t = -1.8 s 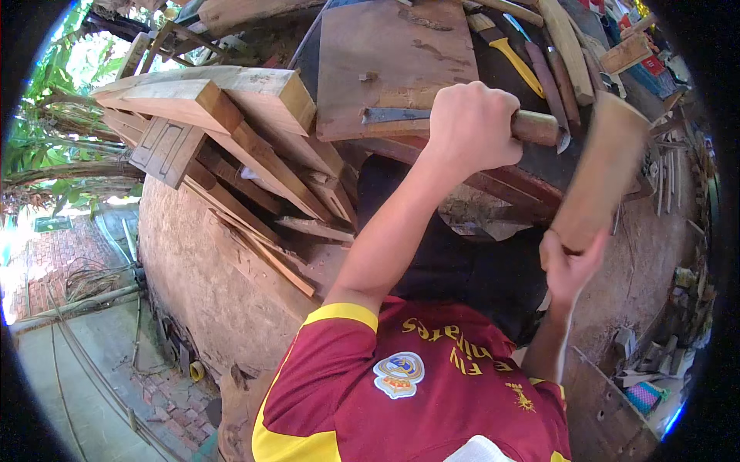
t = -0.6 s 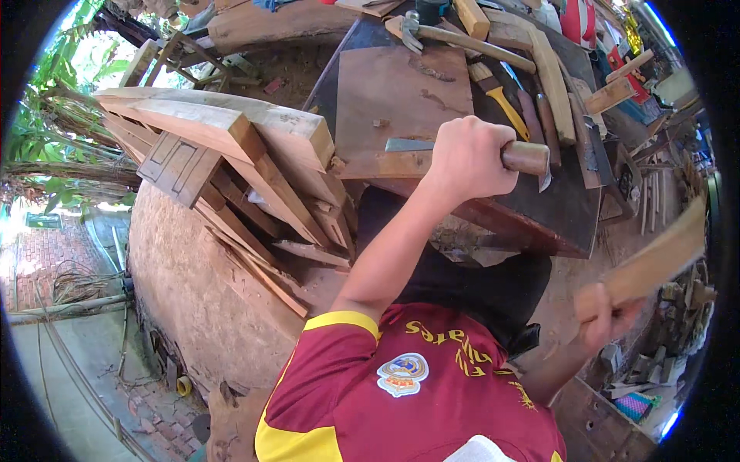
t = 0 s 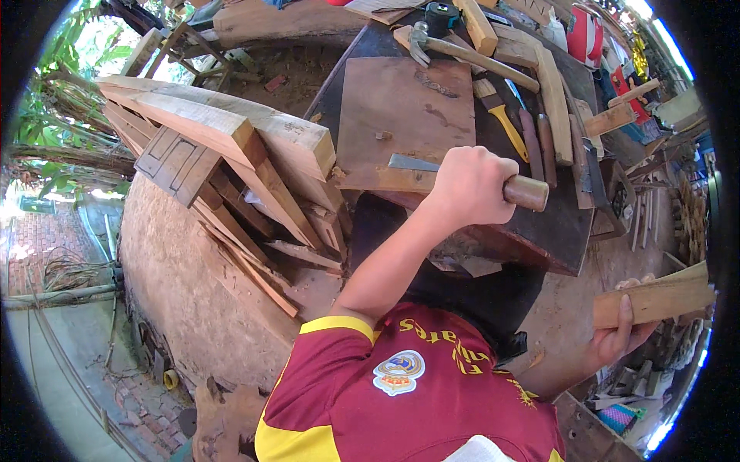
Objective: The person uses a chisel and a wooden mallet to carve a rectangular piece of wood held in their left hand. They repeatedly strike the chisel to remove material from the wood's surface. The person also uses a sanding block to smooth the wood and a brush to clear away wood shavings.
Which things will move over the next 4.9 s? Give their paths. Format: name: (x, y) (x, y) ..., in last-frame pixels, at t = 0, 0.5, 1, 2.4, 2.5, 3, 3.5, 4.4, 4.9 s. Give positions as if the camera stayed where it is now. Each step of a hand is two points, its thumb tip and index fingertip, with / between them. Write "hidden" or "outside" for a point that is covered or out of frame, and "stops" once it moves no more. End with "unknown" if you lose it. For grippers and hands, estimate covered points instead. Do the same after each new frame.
wooden-handled chisel: (469, 178) (469, 177) (465, 180) (469, 180) (468, 179) (450, 166) (463, 182) (442, 170) (473, 177)
wooden block mallet: (653, 299) (661, 299) (624, 210) (573, 209) (620, 233) (620, 264) (633, 285) (562, 228) (644, 285)
left hand: (506, 195)/(500, 188) (505, 193)/(498, 183) (501, 196)/(495, 185) (503, 196)/(498, 184) (502, 196)/(497, 184) (488, 180)/(480, 170) (501, 195)/(495, 185) (481, 185)/(473, 173) (510, 190)/(503, 178)
right hand: (624, 302)/(658, 287) (646, 292)/(673, 276) (575, 245)/(615, 237) (551, 253)/(593, 229) (577, 255)/(617, 245) (588, 261)/(620, 263) (609, 273)/(642, 282) (523, 269)/(565, 251) (622, 272)/(651, 279)

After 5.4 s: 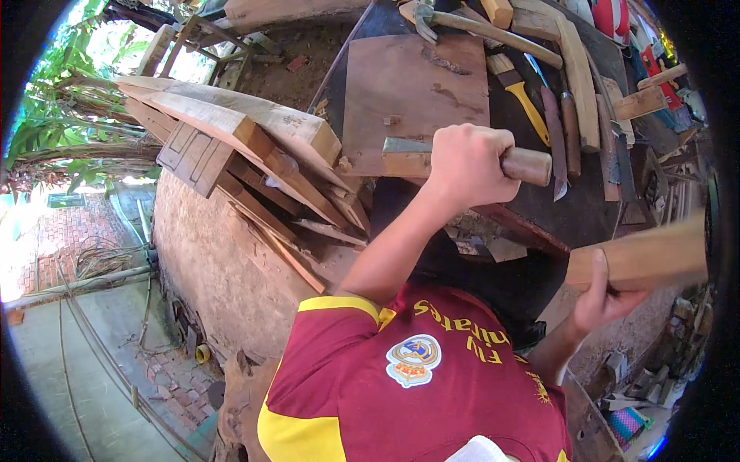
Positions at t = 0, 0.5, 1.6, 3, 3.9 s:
wooden-handled chisel: (468, 155) (476, 164) (475, 163) (482, 166) (509, 176)
wooden block mallet: (638, 259) (646, 278) (642, 286) (618, 233) (635, 265)
left hand: (509, 169)/(498, 159) (515, 178)/(507, 165) (512, 178)/(506, 166) (520, 188)/(514, 175) (537, 211)/(537, 193)
right hand: (602, 254)/(644, 255) (612, 274)/(652, 274) (608, 270)/(645, 276) (573, 252)/(617, 245) (590, 274)/(633, 274)

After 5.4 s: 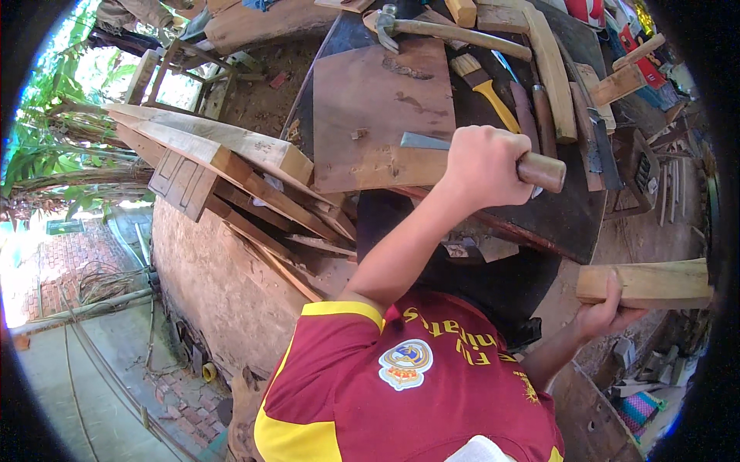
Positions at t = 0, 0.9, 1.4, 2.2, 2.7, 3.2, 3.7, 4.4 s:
wooden-handled chisel: (483, 156) (480, 136) (456, 132) (476, 126) (479, 132) (477, 129) (452, 130) (468, 124)
wooden block mallet: (644, 284) (644, 233) (640, 215) (581, 134) (610, 156) (636, 198) (600, 190) (673, 248)
left hand: (522, 172)/(514, 161) (522, 146)/(514, 135) (502, 136)/(492, 127) (520, 127)/(509, 119) (522, 132)/(514, 124) (518, 141)/(511, 129) (497, 138)/(490, 125) (516, 126)/(503, 115)
right hand: (617, 274)/(647, 280) (614, 227)/(650, 231) (601, 227)/(639, 217) (573, 184)/(609, 159) (584, 206)/(623, 188) (605, 225)/(638, 209) (565, 229)/(607, 207) (655, 221)/(680, 230)

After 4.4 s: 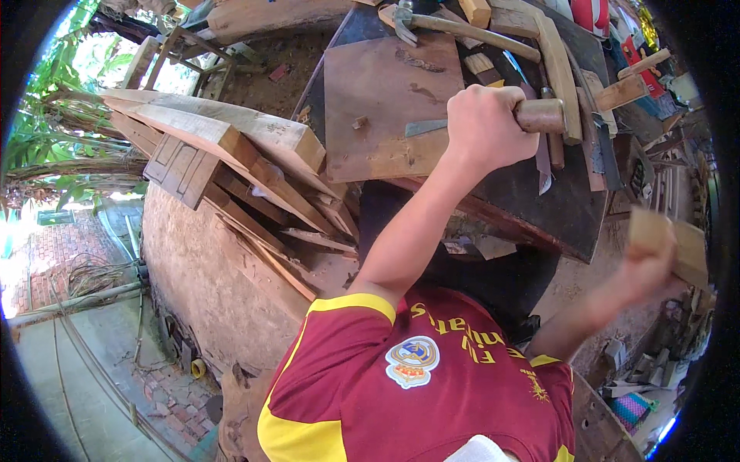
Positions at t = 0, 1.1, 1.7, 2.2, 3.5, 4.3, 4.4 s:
wooden-handled chisel: (484, 120) (478, 127) (481, 127) (484, 132) (485, 126) (450, 129) (466, 133)
wooden block mallet: (671, 246) (627, 198) (590, 149) (590, 163) (673, 261) (612, 193) (627, 206)
left hand: (530, 124)/(519, 113) (518, 135)/(512, 125) (527, 127)/(515, 117) (524, 144)/(520, 130) (526, 133)/(521, 120) (494, 138)/(489, 127) (507, 144)/(503, 132)
right hand: (654, 220)/(677, 230) (589, 236)/(631, 224) (589, 199)/(638, 188) (575, 214)/(620, 193) (645, 227)/(674, 235) (569, 229)/(612, 220) (586, 234)/(625, 232)

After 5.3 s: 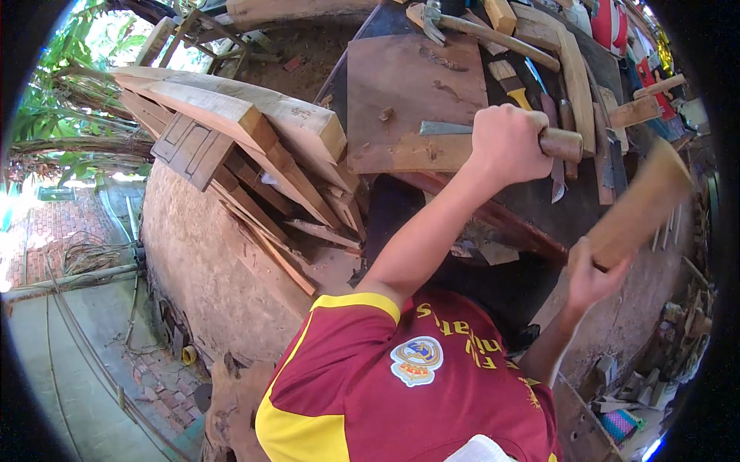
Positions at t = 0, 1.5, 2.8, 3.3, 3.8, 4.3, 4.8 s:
wooden-handled chisel: (501, 135) (508, 134) (464, 264) (395, 271) (379, 230) (426, 183) (427, 188)
wooden block mallet: (636, 208) (655, 234) (562, 241) (530, 203) (521, 205) (498, 220) (536, 255)
left hand: (541, 148)/(537, 137) (549, 150)/(542, 138) (482, 298)/(491, 281) (426, 289)/(421, 274) (401, 229)/(416, 182) (441, 191)/(458, 136) (445, 180)/(465, 135)
right hand: (592, 235)/(629, 238) (614, 255)/(649, 258) (524, 272)/(553, 253) (515, 247)/(552, 219) (507, 249)/(548, 223) (497, 265)/(537, 228) (544, 302)/(565, 264)

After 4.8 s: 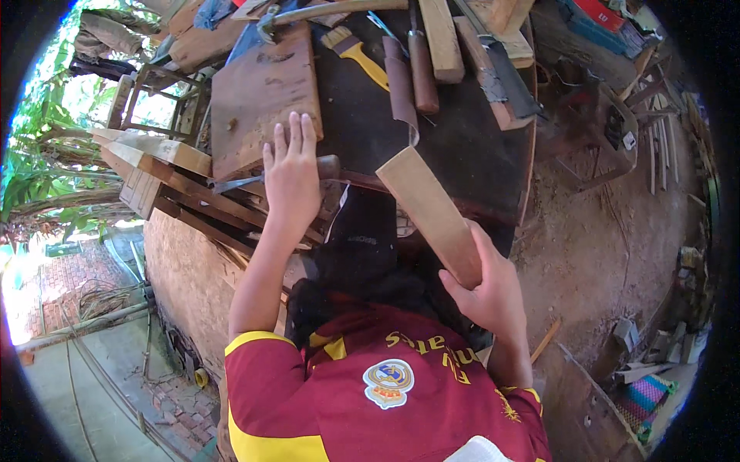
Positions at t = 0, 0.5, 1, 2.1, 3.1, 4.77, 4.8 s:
wooden-handled chisel: (277, 176) (276, 175) (297, 188) (314, 207) (311, 213) hidden hidden
wooden block mallet: (431, 216) (415, 193) (367, 115) stops
rolled purple-brown sandpaper: (400, 89) (400, 89) (400, 89) (298, 102) (264, 121) (221, 155) (220, 152)
left hand: (302, 163)/(301, 115) (309, 163)/(306, 116) (326, 185)/(331, 143) (320, 208)/(323, 193) (327, 206)/(325, 193) (329, 196)/(330, 183) (327, 196)/(328, 183)
right hand: (448, 272)/(467, 219) (430, 255)/(459, 199) (394, 164)/(415, 124) (307, 136)/(306, 102) (302, 165)/(272, 117) (246, 193)/(231, 153) (249, 183)/(234, 143)

